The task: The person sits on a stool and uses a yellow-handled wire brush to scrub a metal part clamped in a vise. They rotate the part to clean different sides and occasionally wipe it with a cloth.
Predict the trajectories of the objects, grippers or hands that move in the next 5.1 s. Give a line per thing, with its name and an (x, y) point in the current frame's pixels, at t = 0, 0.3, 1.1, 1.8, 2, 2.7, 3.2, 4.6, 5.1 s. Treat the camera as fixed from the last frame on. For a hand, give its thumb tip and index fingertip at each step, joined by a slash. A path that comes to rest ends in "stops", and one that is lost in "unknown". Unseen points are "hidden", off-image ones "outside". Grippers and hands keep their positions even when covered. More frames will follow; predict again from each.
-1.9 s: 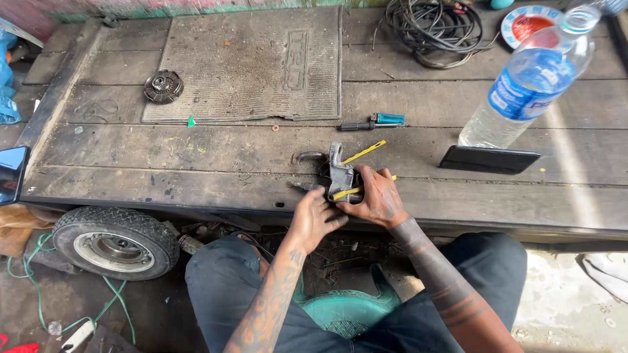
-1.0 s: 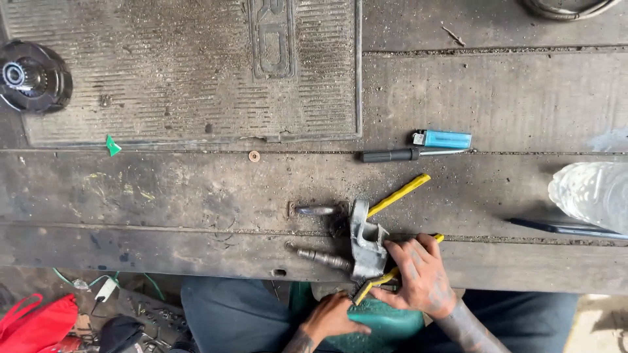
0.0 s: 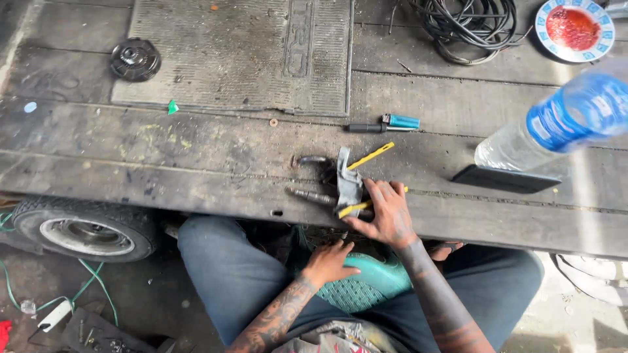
green plastic stool: (359, 285) (341, 272) stops
left hand: (362, 270)/(353, 245) (300, 259)/(294, 239) (272, 260)/(235, 237) (241, 218)/(231, 219) (244, 224)/(230, 222) (297, 252)/(287, 240) (411, 322)/(402, 315) unknown

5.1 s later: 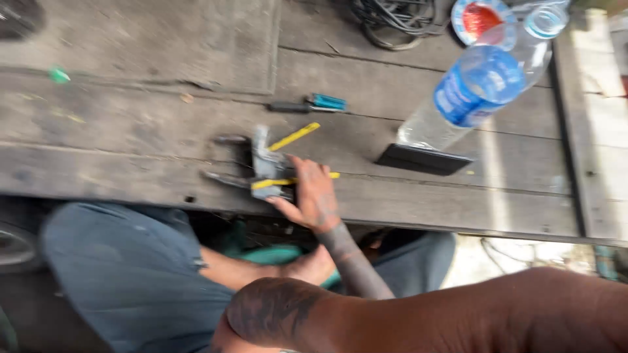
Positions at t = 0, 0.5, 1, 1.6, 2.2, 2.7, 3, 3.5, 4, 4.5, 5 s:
gray metal spindle part: (266, 168) (265, 167) (251, 160) (257, 162) (256, 166) (247, 163) (238, 159) (238, 159) (249, 166) (247, 169) (239, 171)
yellow-handled wire brush: (292, 181) (295, 176) (308, 171) (305, 177) (303, 180) (291, 182) (294, 178) (288, 176) (301, 133) (316, 150) (310, 161)
yellow-handled wire brush: (293, 137) (293, 137) (293, 137) (293, 137) (293, 137) (293, 137) (293, 137) (293, 137) (278, 145) (286, 151) (281, 162)
right hand: (265, 202)/(287, 157) (272, 190)/(296, 153) (304, 173)/(308, 163) (287, 180)/(294, 178) (289, 181)/(296, 179) (278, 180)/(285, 178) (280, 176)/(285, 175) (275, 172)/(280, 171) (287, 144)/(292, 130) (303, 156)/(308, 145) (304, 165)/(308, 159)

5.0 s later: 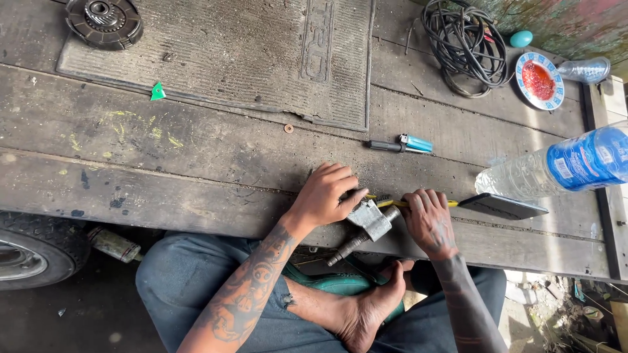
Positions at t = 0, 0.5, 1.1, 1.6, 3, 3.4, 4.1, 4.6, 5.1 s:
gray metal spindle part: (367, 216) (372, 213) (364, 213) (354, 205) (365, 215) (365, 216) (362, 214) stops
yellow-handled wire brush: (408, 202) (399, 182) (424, 136) (370, 164) (404, 245) (415, 238) (422, 223) (407, 222) (411, 222)
yellow-handled wire brush: (386, 203) (385, 173) (383, 180) stops
blue lighter: (416, 143) (416, 143) (415, 144) (344, 176) (75, 105) stops
left hand: (367, 192)/(352, 197) (368, 193)/(351, 206) (364, 189)/(358, 189) (338, 157)/(342, 145) (360, 211)/(362, 178) (361, 215)/(362, 183) (363, 204)/(356, 181) (363, 203)/(356, 180) (347, 186)/(341, 168)
right hand: (401, 205)/(407, 200) (399, 191)/(410, 186) (418, 142)/(424, 133) (344, 171)/(350, 159) (401, 247)/(396, 235) (405, 244)/(400, 228) (406, 231)/(402, 222) (394, 229)/(390, 220) (392, 228)/(389, 219)

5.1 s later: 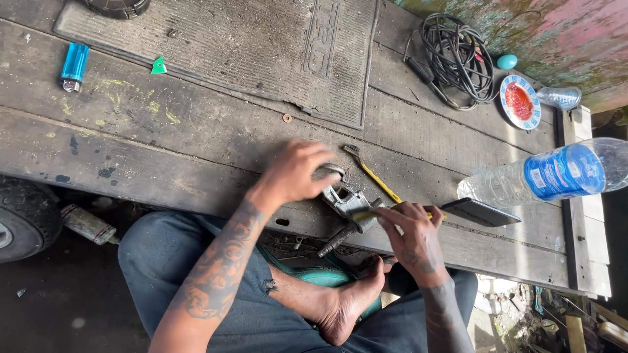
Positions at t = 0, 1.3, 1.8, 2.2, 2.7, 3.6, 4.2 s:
yellow-handled wire brush: (397, 215) (401, 206) (402, 203) (392, 216) (398, 222) (410, 208) (407, 206)
left hand: (341, 175)/(336, 158) (284, 148)/(267, 118) stops

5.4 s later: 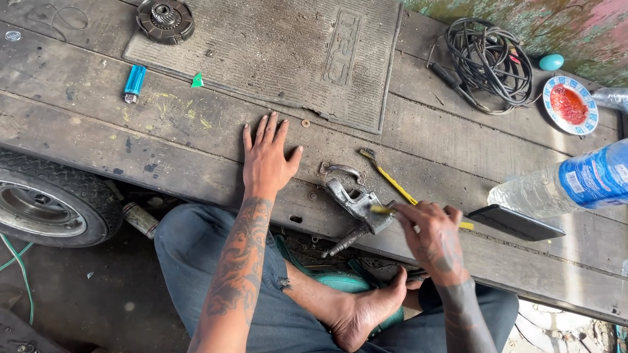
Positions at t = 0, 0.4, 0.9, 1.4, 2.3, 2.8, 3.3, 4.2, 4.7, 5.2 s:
yellow-handled wire brush: (421, 217) (416, 218) (414, 219) (407, 216) (410, 215) (407, 219) (403, 218) (406, 216) (402, 216) (389, 222)
right hand: (395, 216)/(395, 210) (392, 219)/(392, 213) (390, 217)/(389, 211) (385, 215)/(384, 209) (384, 215)/(383, 208) (381, 215)/(380, 208) (384, 215)/(379, 206) (382, 214)/(378, 204) (378, 215)/(379, 207) (367, 214)/(369, 209)

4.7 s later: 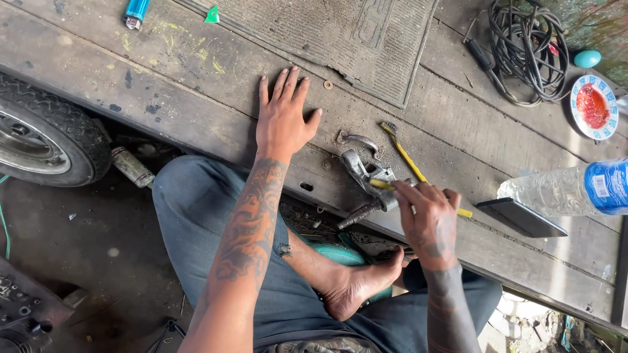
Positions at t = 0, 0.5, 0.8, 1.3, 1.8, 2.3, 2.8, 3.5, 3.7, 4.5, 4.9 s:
yellow-handled wire brush: (419, 198) (405, 202) (409, 204) (418, 213) (416, 218) (418, 217) (419, 215) (410, 218) (417, 216) (414, 219) (421, 212)
right hand: (395, 194)/(395, 186) (383, 192)/(386, 187) (388, 196)/(393, 188) (401, 205)/(402, 195) (403, 209)/(403, 200) (409, 214)/(406, 207) (414, 212)/(411, 206) (410, 215)/(407, 208) (413, 215)/(411, 207) (411, 216)/(410, 207) (416, 213)/(415, 205)

